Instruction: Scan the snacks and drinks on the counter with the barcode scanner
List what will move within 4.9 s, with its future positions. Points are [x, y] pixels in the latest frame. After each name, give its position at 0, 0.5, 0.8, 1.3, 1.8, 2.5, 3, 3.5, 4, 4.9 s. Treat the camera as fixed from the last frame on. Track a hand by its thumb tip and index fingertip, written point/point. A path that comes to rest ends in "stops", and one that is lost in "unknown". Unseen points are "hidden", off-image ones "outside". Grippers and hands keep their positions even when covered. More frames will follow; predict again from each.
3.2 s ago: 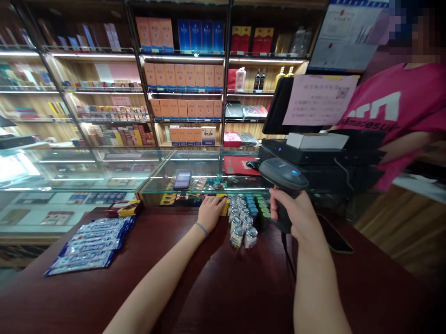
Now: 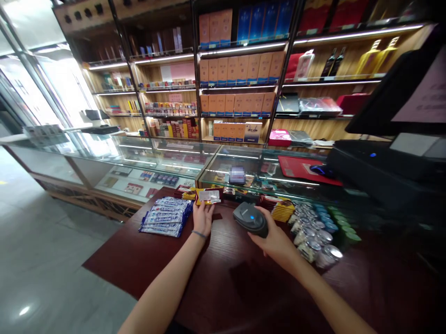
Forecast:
black handheld barcode scanner: [250, 219] [254, 219] [286, 204] [373, 192] [427, 193] [340, 199] [298, 202] [248, 219] [249, 220] [244, 226]
yellow and red snack packet: [208, 196] [211, 196] [215, 194] [257, 185] [284, 201] [279, 201] stops
yellow and red snack packet: [186, 191] [186, 191] [186, 191] [186, 191] [186, 191] [186, 191] [186, 191] [189, 191] [190, 192] [210, 196]
left hand: [204, 201]/[200, 199] [206, 200]/[203, 198] [213, 198]/[209, 195] [260, 194]/[258, 187] [291, 214]/[289, 205] [293, 212]/[290, 204] [223, 196]/[223, 186] [198, 202]/[196, 190] [195, 198]/[199, 193] [199, 198]/[199, 195]
right hand: [250, 233]/[252, 210] [253, 233]/[254, 222] [280, 216]/[284, 204] [347, 204]/[357, 206] [391, 205]/[399, 223] unknown

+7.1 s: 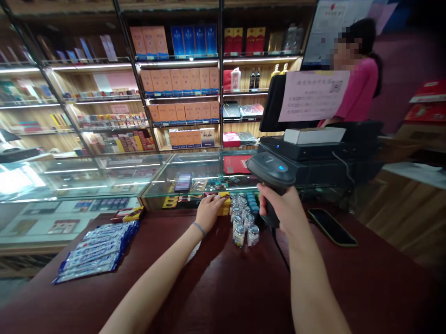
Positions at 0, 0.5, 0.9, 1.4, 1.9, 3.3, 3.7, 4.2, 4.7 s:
black handheld barcode scanner: [271, 173] [246, 181] [201, 204] [184, 221] [187, 217] [185, 226] [192, 213] [231, 184] [268, 173]
yellow and red snack packet: [130, 212] [130, 212] [130, 212] [133, 212] [137, 208] [153, 214] [157, 212] [175, 195] [219, 192]
left hand: [218, 207]/[227, 199] [197, 202]/[199, 190] [148, 213]/[148, 201] [143, 221]/[140, 209] [138, 213]/[137, 211] [146, 218]/[145, 219] [154, 217]/[150, 217] [170, 196]/[172, 192] [216, 198]/[223, 191]
right hand: [254, 184]/[262, 193] [229, 193]/[239, 206] [190, 217]/[201, 223] [177, 234]/[184, 225] [178, 229]/[188, 223] [184, 241]/[186, 229] [188, 228]/[193, 214] [220, 196]/[228, 193] [253, 185]/[263, 196]

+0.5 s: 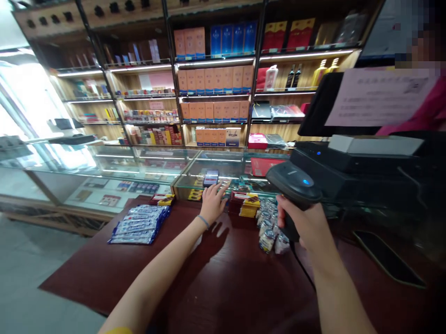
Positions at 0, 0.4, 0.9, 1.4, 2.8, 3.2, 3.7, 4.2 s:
black handheld barcode scanner: [293, 186] [239, 201] [217, 215] [221, 211] [216, 220] [224, 208] [271, 186] [321, 180]
yellow and red snack packet: [163, 198] [163, 198] [167, 198] [170, 195] [184, 203] [188, 202] [207, 189] [250, 193]
left hand: [226, 199]/[229, 187] [180, 201]/[180, 190] [173, 207]/[172, 196] [171, 200]/[170, 197] [179, 205]/[177, 206] [186, 205]/[182, 205] [204, 189]/[204, 185] [246, 198]/[254, 192]
right hand: [273, 194]/[282, 209] [227, 211]/[236, 219] [211, 225]/[216, 218] [213, 221]/[220, 217] [214, 233]/[216, 222] [221, 222]/[225, 209] [260, 197]/[266, 195] [301, 190]/[310, 204]

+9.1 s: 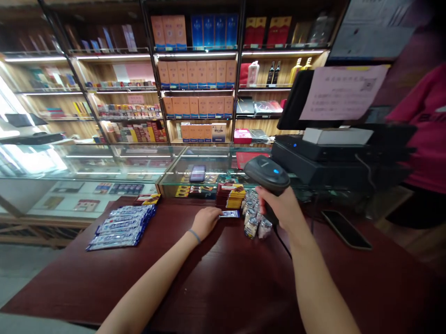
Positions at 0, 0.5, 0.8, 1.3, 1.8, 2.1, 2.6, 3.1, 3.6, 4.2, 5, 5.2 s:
black handheld barcode scanner: [267, 174] [281, 172] [275, 173] [239, 186] [198, 215] [197, 216] [200, 213] [208, 205] [202, 213] [225, 200] [266, 175] [267, 174]
blue and white snack stick: hidden hidden hidden hidden hidden hidden [112, 227] [166, 199] [169, 204] [195, 199] [229, 213] [230, 213]
left hand: [218, 218]/[223, 216] [222, 216]/[227, 213] [220, 217]/[228, 212] [190, 214]/[196, 207] [123, 229]/[130, 221] [121, 231]/[129, 221] [120, 226]/[129, 215] [171, 201]/[169, 196] [178, 206]/[176, 201] [197, 212]/[195, 206] [221, 216]/[228, 215] [221, 216]/[228, 215]
right hand: [252, 187]/[260, 189] [263, 183]/[272, 194] [259, 183]/[266, 194] [226, 199]/[236, 204] [191, 230]/[198, 219] [192, 232]/[198, 221] [194, 228]/[199, 218] [203, 218]/[207, 206] [204, 228]/[202, 214] unknown

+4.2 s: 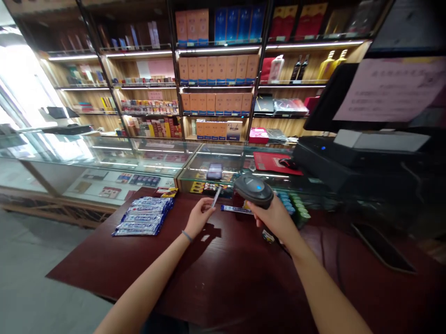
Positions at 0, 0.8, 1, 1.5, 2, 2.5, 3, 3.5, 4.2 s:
black handheld barcode scanner: [249, 200] [302, 178] [301, 178] [279, 183] [229, 208] [216, 220] [218, 217] [231, 214] [231, 222]
blue and white snack stick: [216, 197] [246, 214] stops
blue and white snack stick: hidden hidden hidden hidden hidden [142, 225] [145, 224] [193, 196] [203, 204]
blue and white snack stick: [135, 233] [135, 233] [135, 233] [135, 233] [135, 233] [135, 233] [144, 234] [137, 235] [137, 235]
left hand: [216, 209]/[214, 203] [238, 216]/[245, 215] [238, 215]/[246, 215] [231, 210]/[235, 204] [156, 220]/[161, 213] [134, 231]/[142, 222] [139, 230]/[147, 224] [192, 195]/[195, 193] [208, 206]/[206, 200]

